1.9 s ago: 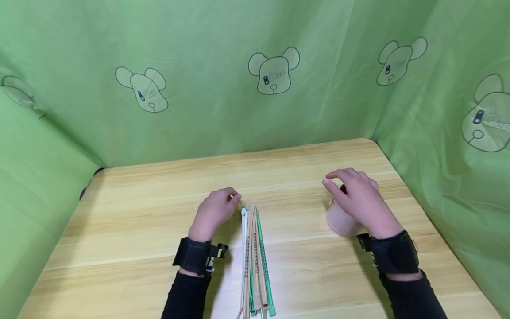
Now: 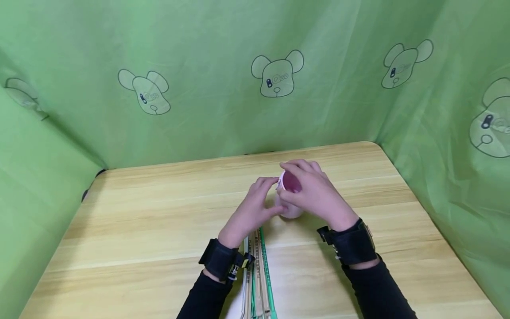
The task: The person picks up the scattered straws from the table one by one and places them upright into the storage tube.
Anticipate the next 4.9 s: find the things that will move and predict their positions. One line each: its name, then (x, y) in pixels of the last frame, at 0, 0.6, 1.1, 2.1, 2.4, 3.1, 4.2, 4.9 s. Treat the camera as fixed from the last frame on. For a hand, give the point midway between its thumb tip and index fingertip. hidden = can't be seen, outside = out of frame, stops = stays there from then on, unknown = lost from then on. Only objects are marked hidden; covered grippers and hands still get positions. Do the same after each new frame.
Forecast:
pink storage tube: (292, 194) (278, 189) (264, 173) (250, 178) stops
white wrapped straw: (245, 279) (245, 279) (245, 279) (245, 279) (245, 279) (245, 279) (239, 264) (231, 244)
left hand: (286, 193) (285, 185) (266, 173) (252, 177) (249, 177) (250, 219) (246, 218) (234, 198)
right hand: (282, 177) (268, 175) (272, 159) (285, 169) (281, 175) (278, 181) (275, 185) (273, 191)

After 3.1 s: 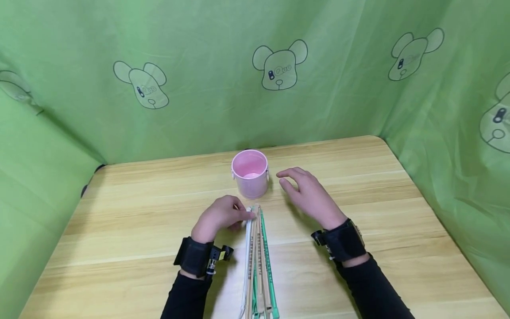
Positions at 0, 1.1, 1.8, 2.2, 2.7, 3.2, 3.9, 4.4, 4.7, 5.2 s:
white wrapped straw: (246, 264) (240, 262) (233, 243) (225, 237) (219, 188) (211, 162) (223, 165) (234, 169) stops
left hand: (251, 216) (247, 215) (235, 194) (222, 186) (193, 157) (174, 150) (207, 157) (221, 164) (228, 166) (226, 162)
right hand: (280, 178) (277, 182) (275, 187) (274, 188) (273, 189) (273, 191) (269, 195) (265, 198) (261, 207) (260, 211)

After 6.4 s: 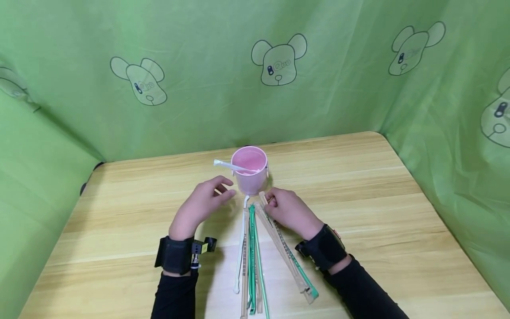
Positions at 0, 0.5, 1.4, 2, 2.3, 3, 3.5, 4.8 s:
white wrapped straw: (241, 245) (241, 245) (242, 245) (242, 245) (242, 245) (239, 244) (236, 243) (229, 234)
brown paper-wrapped straw: (281, 239) (285, 230) (287, 210) (279, 180) (284, 169) (288, 160) (281, 158) (261, 167)
left hand: (236, 190) (246, 200) (246, 215) (247, 217) (247, 217) (246, 217) (246, 217) (241, 216)
right hand: (268, 204) (273, 197) (284, 175) (290, 161) (297, 156) (309, 152) (296, 152) (273, 165)

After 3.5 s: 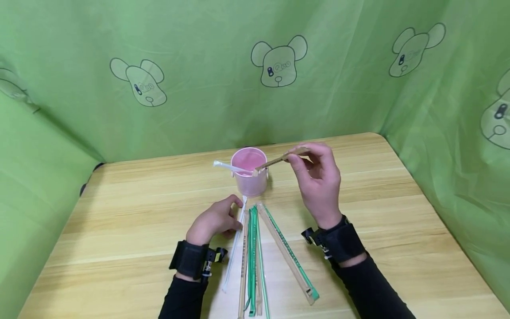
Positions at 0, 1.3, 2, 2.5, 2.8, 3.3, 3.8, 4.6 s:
white wrapped straw: (235, 245) (229, 235) (228, 234) (226, 227) (231, 205) (237, 176) (224, 163) (231, 167)
brown paper-wrapped straw: (280, 159) (261, 168) stops
left hand: (245, 218) (241, 217) (238, 225) (236, 209) (238, 195) (238, 173) (227, 165) (234, 167)
right hand: (295, 154) (273, 166) (277, 164) (278, 165) (276, 167) (273, 171) (270, 174) (264, 188)

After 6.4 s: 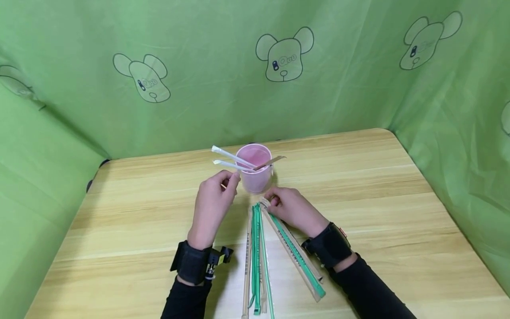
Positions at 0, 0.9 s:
brown paper-wrapped straw: (294, 244) (291, 226)
left hand: (241, 178) (251, 198)
right hand: (269, 203) (270, 187)

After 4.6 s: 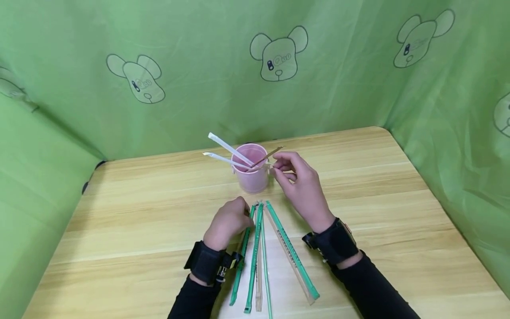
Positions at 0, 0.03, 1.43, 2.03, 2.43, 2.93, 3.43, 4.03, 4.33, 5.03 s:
brown paper-wrapped straw: (238, 251) (238, 251) (230, 243) (230, 220) (230, 199) (213, 171) (224, 169) (237, 168) (240, 168) (234, 169)
green wrapped straw: (242, 255) (242, 255) (237, 249) (238, 235) stops
left hand: (250, 220) (250, 220) (247, 202) (241, 182) (228, 164) (200, 165) (212, 162) (236, 166) (240, 167) (233, 170)
right hand: (275, 165) (275, 165) (274, 165) (275, 170) (272, 177) (271, 178) (269, 179) (267, 184) (267, 196) (268, 205)

